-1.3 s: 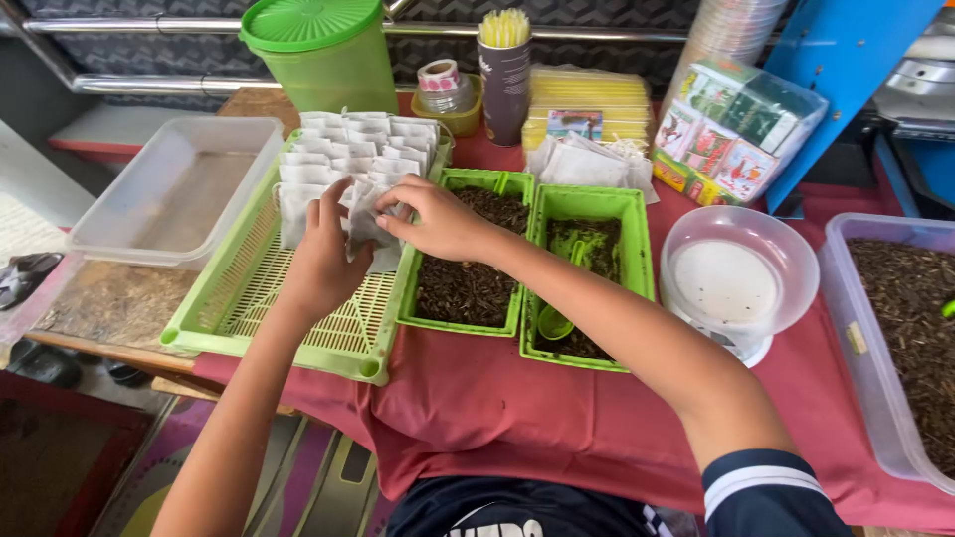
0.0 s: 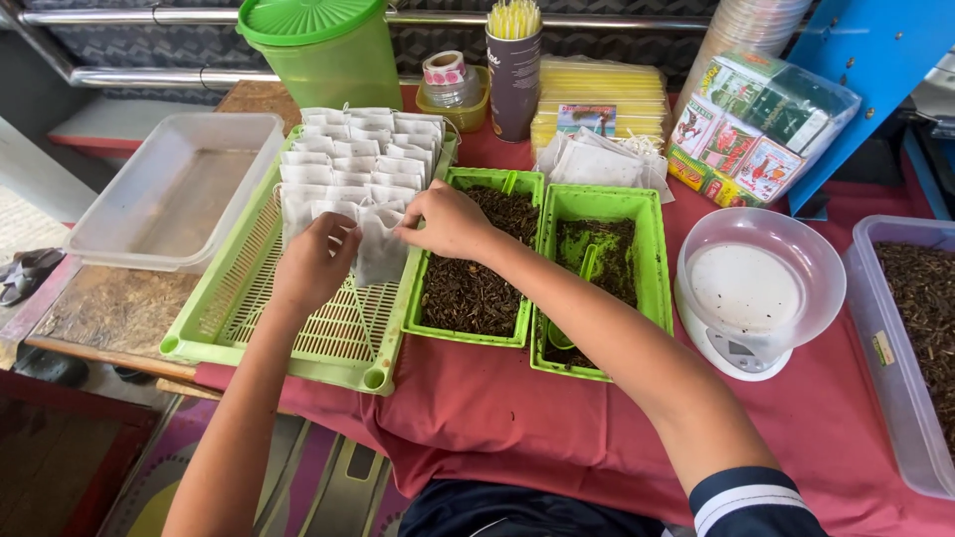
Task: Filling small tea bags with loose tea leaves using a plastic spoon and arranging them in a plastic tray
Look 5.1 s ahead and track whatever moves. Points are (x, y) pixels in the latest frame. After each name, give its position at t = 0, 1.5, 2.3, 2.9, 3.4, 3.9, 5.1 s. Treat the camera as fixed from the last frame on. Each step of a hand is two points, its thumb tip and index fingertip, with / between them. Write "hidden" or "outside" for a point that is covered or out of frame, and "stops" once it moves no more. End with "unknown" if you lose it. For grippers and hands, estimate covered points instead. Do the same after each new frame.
white drawstring tea bag: hidden hidden (606, 168) (605, 170) (606, 164) (617, 125) (594, 246)
left hand: (359, 233)/(353, 231) (586, 187)/(587, 162) (568, 168)/(564, 146) (571, 164)/(568, 159) (575, 153)/(570, 147) (598, 123)/(599, 102) (571, 253)/(578, 243)
right hand: (395, 231)/(407, 239) (583, 268)/(596, 287) (593, 255)/(616, 285) (591, 259)/(602, 285) (595, 256)/(612, 282) (610, 244)/(612, 222) (625, 238)/(645, 212)

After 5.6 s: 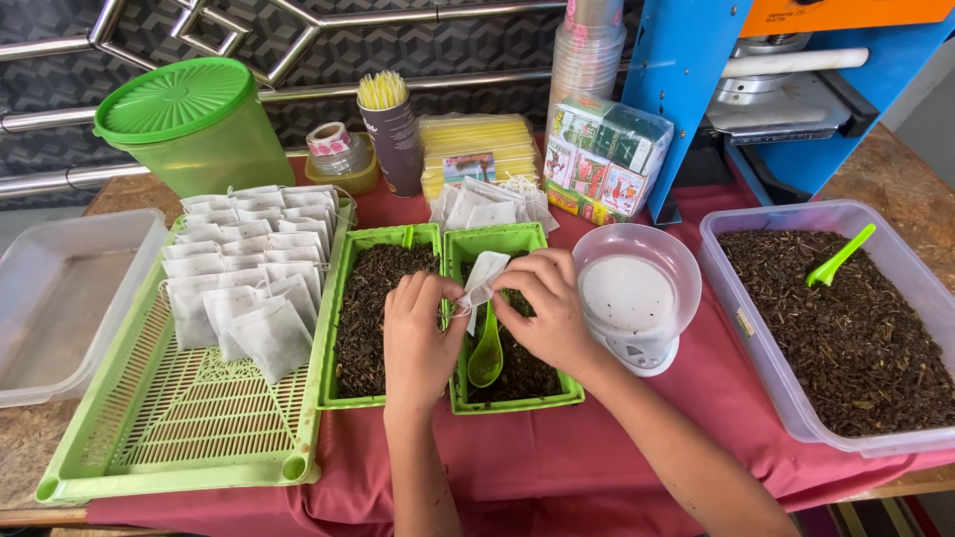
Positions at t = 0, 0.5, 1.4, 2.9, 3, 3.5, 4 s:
left hand: (462, 308)/(459, 300) (458, 295)/(460, 285) (445, 288)/(445, 278) (455, 296)/(458, 290) (446, 297)/(449, 291) (437, 297)/(437, 291) (433, 296)/(434, 289)
right hand: (494, 289)/(493, 287) (491, 304)/(496, 304) (501, 281)/(499, 252) (491, 291)/(473, 268) (492, 290)/(480, 268) (492, 286)/(485, 258) (490, 331)/(508, 307)

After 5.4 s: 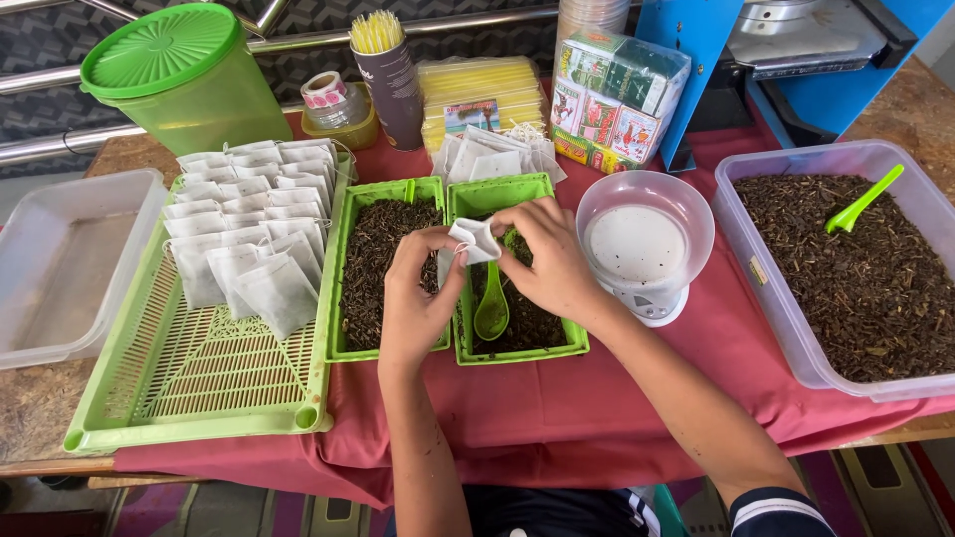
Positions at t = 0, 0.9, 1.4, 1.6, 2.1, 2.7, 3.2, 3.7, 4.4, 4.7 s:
white drawstring tea bag: (472, 243) (465, 239) (461, 234) (470, 235) (459, 235) (453, 239) (457, 243) (466, 248) (462, 249) (479, 246)
green plastic spoon: (492, 300) (502, 271) (503, 249) (502, 251) (495, 277) (504, 261) (536, 217) (549, 207) (521, 306) (521, 306)
left hand: (462, 256)/(461, 251) (451, 249)/(450, 244) (449, 250)/(446, 245) (444, 246)/(440, 242) (433, 241)/(431, 237) (427, 241)/(427, 235) (438, 243)/(443, 239) (449, 247)/(454, 242) (439, 249)/(439, 243) (457, 256)/(470, 253)
right hand: (497, 248)/(491, 228) (501, 248)/(494, 237) (525, 228)/(502, 208) (527, 238)/(506, 232) (492, 271)/(488, 262) (505, 250)/(507, 253) (555, 191)/(551, 191) (570, 176)/(570, 174) (502, 249)/(495, 200) (497, 241)/(486, 230)

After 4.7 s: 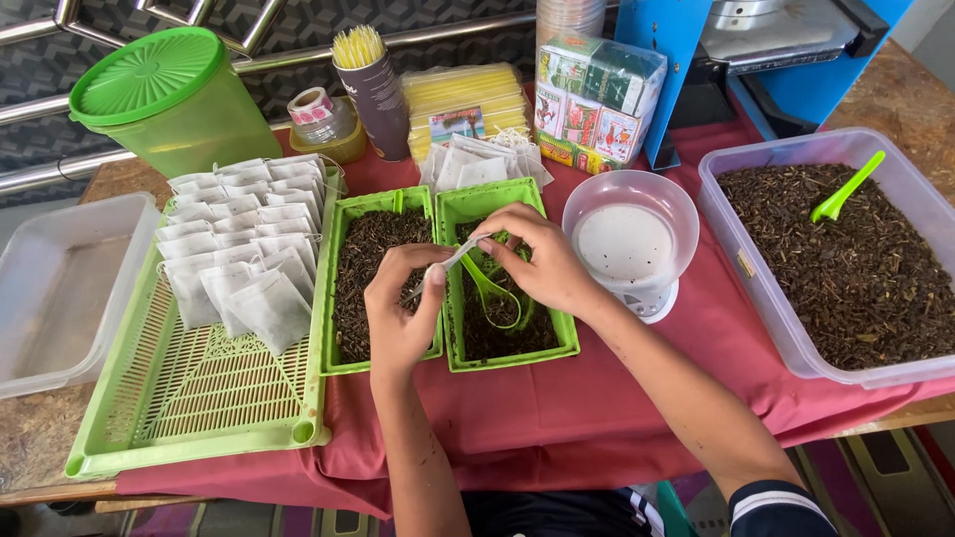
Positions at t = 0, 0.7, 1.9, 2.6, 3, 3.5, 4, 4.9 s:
white drawstring tea bag: (463, 252) (480, 279) (472, 276) (471, 273) (467, 276) (459, 253) stops
left hand: (439, 263)/(453, 259) (477, 273)/(469, 243) (459, 262)/(460, 258) (464, 263)/(460, 256) (459, 262)/(456, 259) (426, 252)/(429, 247) (444, 255)/(442, 240) (425, 251)/(435, 240)
right hand: (481, 245)/(470, 236) (476, 252)/(493, 236) (475, 254)/(468, 250) (475, 256)/(468, 253) (476, 259)/(469, 253) (488, 237)/(481, 232) (485, 241)/(478, 236) (495, 233)/(488, 228)

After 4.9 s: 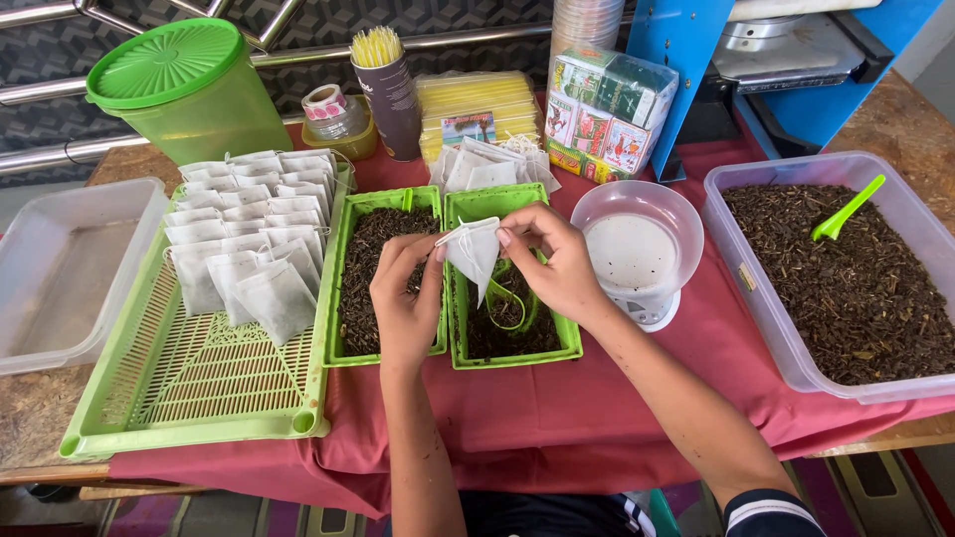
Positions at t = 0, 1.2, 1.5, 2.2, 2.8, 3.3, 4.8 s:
white drawstring tea bag: (473, 252) (462, 253) (462, 255) (460, 251) (461, 251) (459, 259) (474, 272)
green plastic spoon: (501, 300) (498, 313) (501, 318) (489, 258) (485, 294) (494, 260) (517, 209)
left hand: (438, 247)/(448, 237) (435, 248)/(439, 239) (437, 247)/(439, 240) (435, 246)/(438, 239) (433, 246)/(438, 237) (434, 248)/(441, 240) (459, 258)/(466, 246)
right hand: (506, 234)/(499, 229) (486, 297)/(475, 276) (487, 292)/(476, 277) (497, 255)/(488, 243) (492, 289)/(487, 280) (509, 241)/(507, 240) (552, 197)/(556, 192)

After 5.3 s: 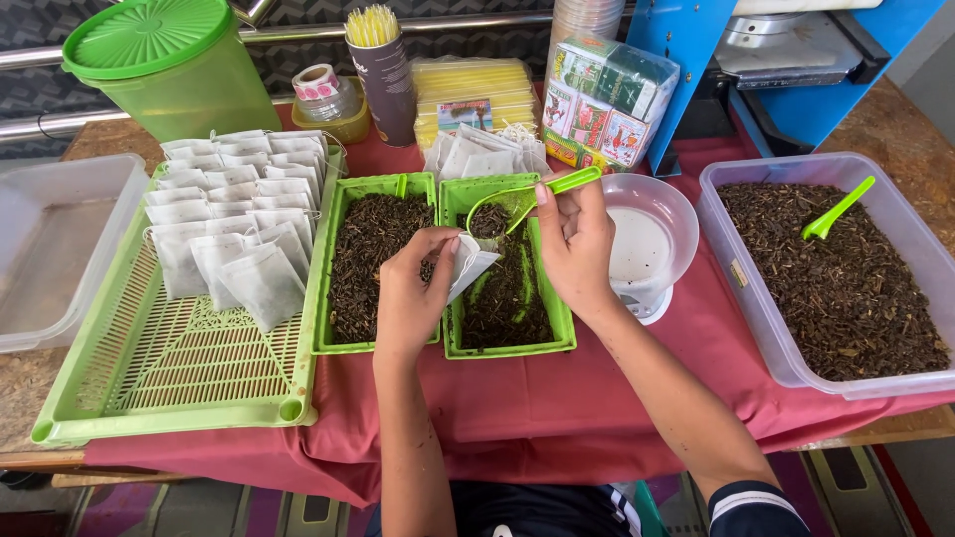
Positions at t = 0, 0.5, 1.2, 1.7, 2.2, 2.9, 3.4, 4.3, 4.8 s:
white drawstring tea bag: (469, 264) (466, 263) (464, 254) (457, 247) stops
green plastic spoon: (522, 200) (515, 206) (506, 212) (531, 191) (504, 230) (492, 290) (501, 217) (487, 282) (474, 304)
left hand: (452, 243)/(463, 233) (447, 242)/(455, 231) (439, 240)/(444, 231) (429, 234)/(431, 226) (427, 233)/(430, 227) stops
right hand: (548, 193)/(554, 181) (536, 203)/(540, 193) (520, 214)/(528, 213) (550, 186)/(552, 177) (514, 218)/(513, 209) (492, 282)/(495, 274) (512, 222)/(513, 215) (486, 285)/(482, 277) (481, 314)/(463, 309)

